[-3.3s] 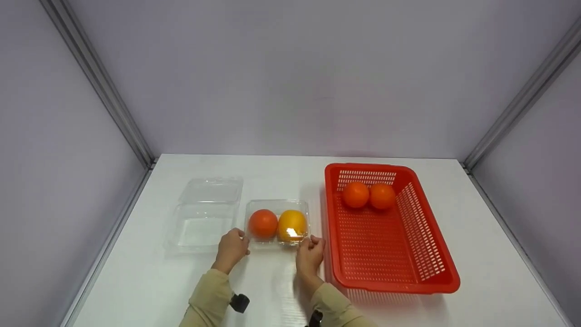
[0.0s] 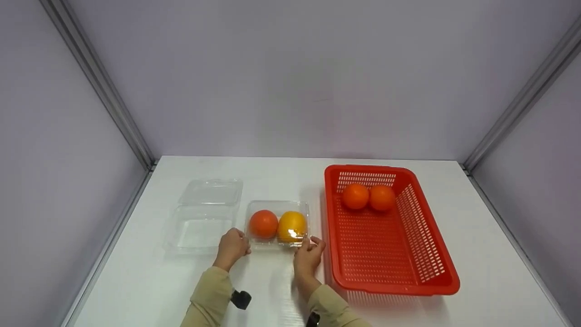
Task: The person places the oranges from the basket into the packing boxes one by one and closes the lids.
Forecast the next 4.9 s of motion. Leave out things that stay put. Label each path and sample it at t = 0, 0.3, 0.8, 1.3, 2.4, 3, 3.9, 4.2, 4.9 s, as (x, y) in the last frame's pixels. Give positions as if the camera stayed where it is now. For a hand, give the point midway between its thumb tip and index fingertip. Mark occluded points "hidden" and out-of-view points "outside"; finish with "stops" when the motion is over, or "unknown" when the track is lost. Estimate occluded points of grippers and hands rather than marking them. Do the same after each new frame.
closed clear plastic box with two fruits: (278, 224) (281, 220) (284, 218) (287, 209) (291, 201) stops
open clear plastic clamshell box: (206, 216) (206, 216) (206, 216) (206, 216) (206, 216) (205, 215) (219, 221) (224, 223) (226, 223)
left hand: (248, 236) (253, 233) (258, 230) (262, 222) (254, 212) (234, 221) (250, 231) (255, 234) (264, 234)

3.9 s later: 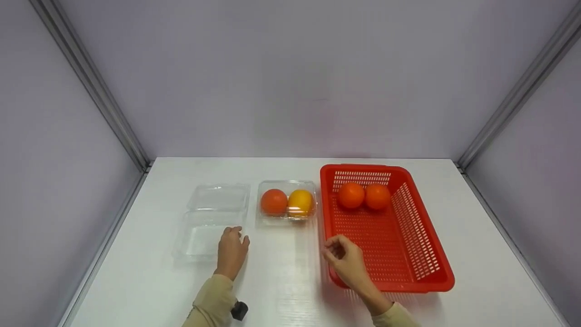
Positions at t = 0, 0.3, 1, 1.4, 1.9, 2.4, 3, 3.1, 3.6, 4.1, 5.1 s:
left hand: (246, 231) (251, 235) (260, 235) (277, 245) (294, 247) (304, 242) (307, 233) (307, 232) (308, 224) (312, 209) (326, 191)
right hand: (324, 247) (324, 248) (329, 244) (338, 242) (372, 232) (412, 229) (439, 232) (437, 232) (431, 234) stops

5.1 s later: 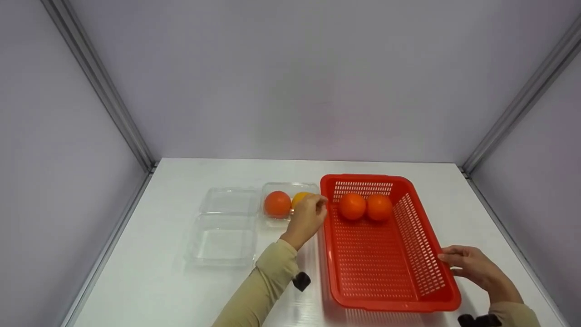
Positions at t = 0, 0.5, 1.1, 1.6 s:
left hand: (326, 203) (339, 199) (348, 200) (354, 201)

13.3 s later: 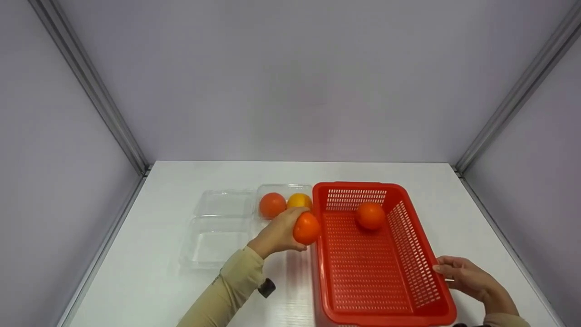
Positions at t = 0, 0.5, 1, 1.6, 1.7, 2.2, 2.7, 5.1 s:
orange: (307, 228) (301, 229) (293, 232) (286, 235) (285, 235) (280, 234) (273, 233) (243, 232)
left hand: (309, 227) (304, 227) (297, 230) (291, 233) (289, 233) (285, 232) (278, 232) (248, 230)

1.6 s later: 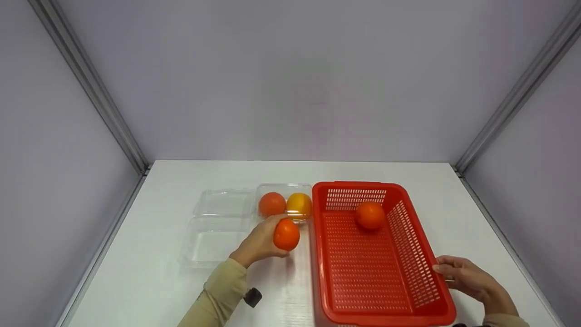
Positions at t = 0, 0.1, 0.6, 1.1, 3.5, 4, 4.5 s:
orange: (286, 234) (285, 234) (280, 234) (273, 232) (243, 231) (239, 231) (236, 233)
left hand: (290, 232) (289, 232) (284, 232) (278, 231) (248, 229) (244, 228) (241, 230)

